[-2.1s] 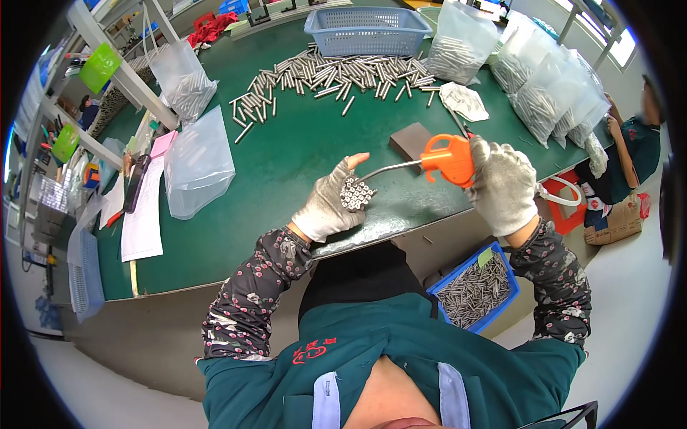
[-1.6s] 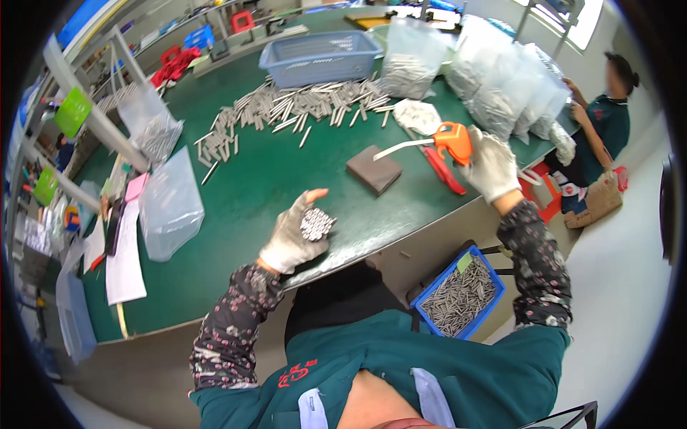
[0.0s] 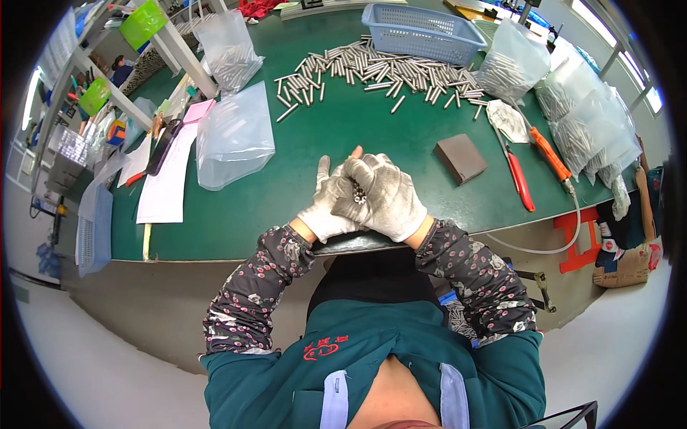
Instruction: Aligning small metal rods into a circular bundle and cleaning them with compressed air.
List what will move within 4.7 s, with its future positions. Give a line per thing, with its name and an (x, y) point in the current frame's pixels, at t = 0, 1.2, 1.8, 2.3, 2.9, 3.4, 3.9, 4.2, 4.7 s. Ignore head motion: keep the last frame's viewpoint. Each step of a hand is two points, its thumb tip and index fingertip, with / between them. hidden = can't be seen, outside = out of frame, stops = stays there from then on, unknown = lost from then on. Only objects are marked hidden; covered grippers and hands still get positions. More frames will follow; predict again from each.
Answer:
bundle of metal rods: (359, 193) (362, 166) (344, 168) (362, 182) stops
left hand: (377, 224)/(377, 166) (389, 177)/(364, 144) (344, 157)/(338, 140) (377, 206)/(371, 164) (369, 202)/(364, 166) stops
right hand: (338, 203)/(352, 172) (378, 151)/(365, 148) (376, 168)/(378, 163) (371, 192)/(374, 165) (366, 190)/(368, 166) (368, 187)/(367, 164) (367, 185)/(377, 172) (369, 187)/(376, 173) (371, 189)/(375, 174)

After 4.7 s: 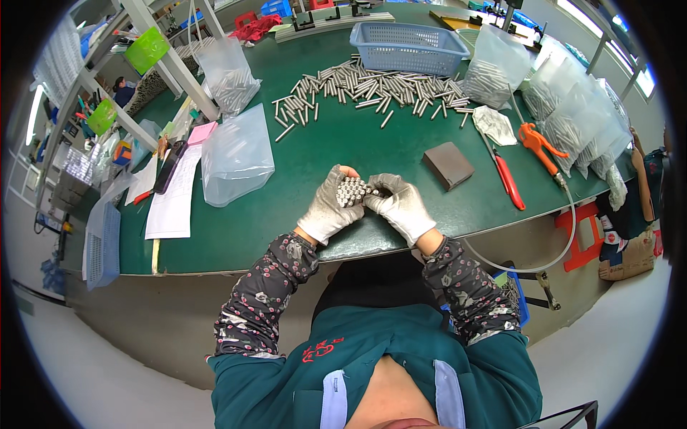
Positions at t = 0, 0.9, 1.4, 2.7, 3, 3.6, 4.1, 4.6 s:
pair of metal rods: hidden hidden hidden (388, 206) (408, 199) (447, 187) stops
right hand: (365, 200)/(368, 186) (361, 196)/(369, 190) (360, 195)/(370, 189) (388, 195)/(389, 191) (411, 189)/(418, 176) (368, 196)/(369, 188) (368, 198)/(369, 188) (417, 190)/(420, 188)

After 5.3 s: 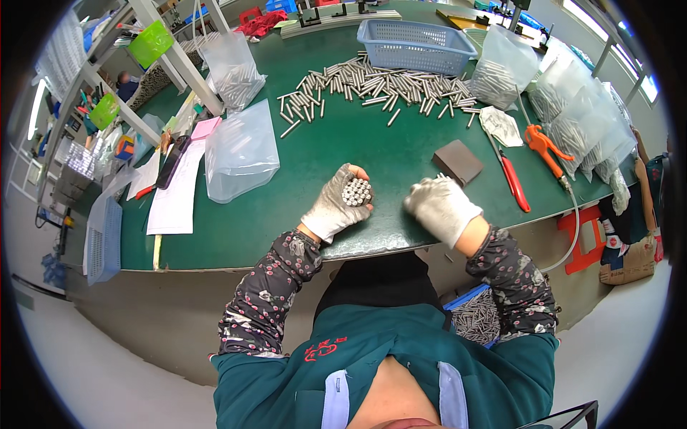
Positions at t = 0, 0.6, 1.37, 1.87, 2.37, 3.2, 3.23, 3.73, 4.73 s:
left hand: (370, 214)/(366, 182) (372, 211)/(363, 182) (371, 210)/(365, 179) (378, 212)/(366, 175) (373, 210)/(364, 177) (374, 210)/(368, 176) (374, 209)/(368, 176) (370, 211)/(367, 180) (374, 209)/(372, 169)
right hand: (417, 208)/(417, 205) (377, 192)/(376, 175) (375, 195)/(374, 182) (371, 196)/(367, 189) (374, 194)/(371, 185) (376, 192)/(376, 184) (375, 192)/(376, 184) (410, 184)/(408, 180) (374, 181)/(374, 176)

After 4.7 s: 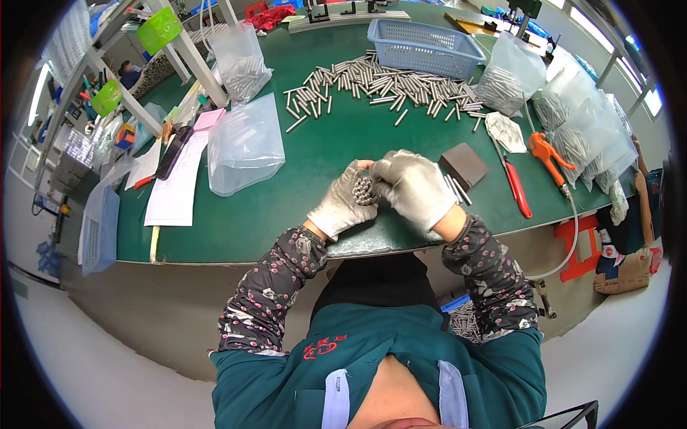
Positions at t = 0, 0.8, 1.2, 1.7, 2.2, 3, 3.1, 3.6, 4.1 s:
left hand: (378, 209)/(377, 168) (376, 203)/(372, 166) (379, 205)/(375, 163) (379, 207)/(373, 163) (375, 208)/(372, 167) (377, 219)/(376, 164) (376, 219)/(371, 156) (373, 226)/(365, 165) (372, 217)/(366, 181)
right hand: (380, 181)/(380, 176) (368, 197)/(362, 186) (369, 194)/(366, 189) (371, 196)/(369, 192) (371, 189)/(372, 181) (376, 204)/(375, 185) (369, 205)/(369, 186) (365, 204)/(366, 181) (359, 203)/(362, 181)

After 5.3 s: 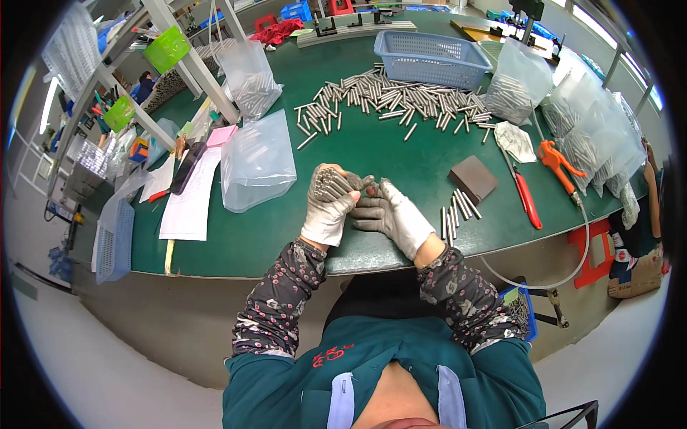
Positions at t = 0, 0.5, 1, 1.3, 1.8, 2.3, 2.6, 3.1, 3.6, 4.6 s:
bundle of metal rods: (332, 186) (364, 200) (367, 197) (363, 192) (363, 191) (364, 194) (366, 195) (370, 191) (366, 194) (371, 191)
left hand: (362, 199)/(343, 172) (380, 216)/(370, 186) (381, 216)/(372, 188) (379, 214)/(370, 184) (379, 210)/(368, 177) (380, 210)/(374, 182) stops
right hand: (384, 178)/(364, 191) (380, 187)/(359, 182) (386, 184)/(360, 183) (380, 181)/(356, 186) (381, 179)/(356, 191) (378, 189)/(375, 182) (375, 188)/(373, 182) (387, 181)/(382, 174) (381, 190)/(377, 184) (430, 200)/(427, 194)

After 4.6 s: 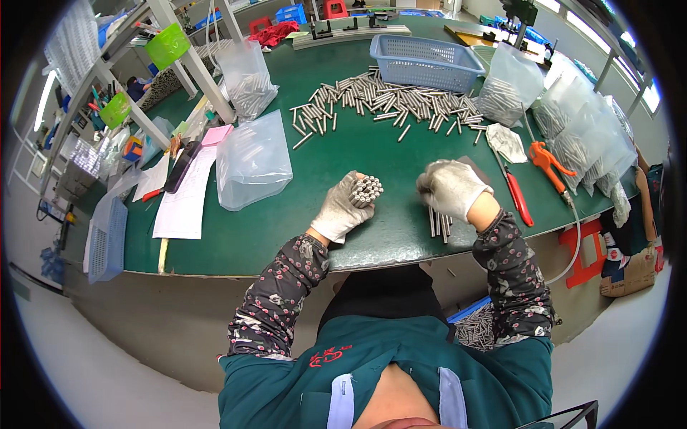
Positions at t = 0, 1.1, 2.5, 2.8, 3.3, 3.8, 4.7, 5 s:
right hand: (425, 199)/(422, 193) (383, 184)/(383, 177) (378, 181)/(349, 187) (380, 183)/(356, 187) (382, 190)/(363, 186) (383, 186)/(359, 184) (394, 178)/(393, 173) (373, 182)/(367, 173)

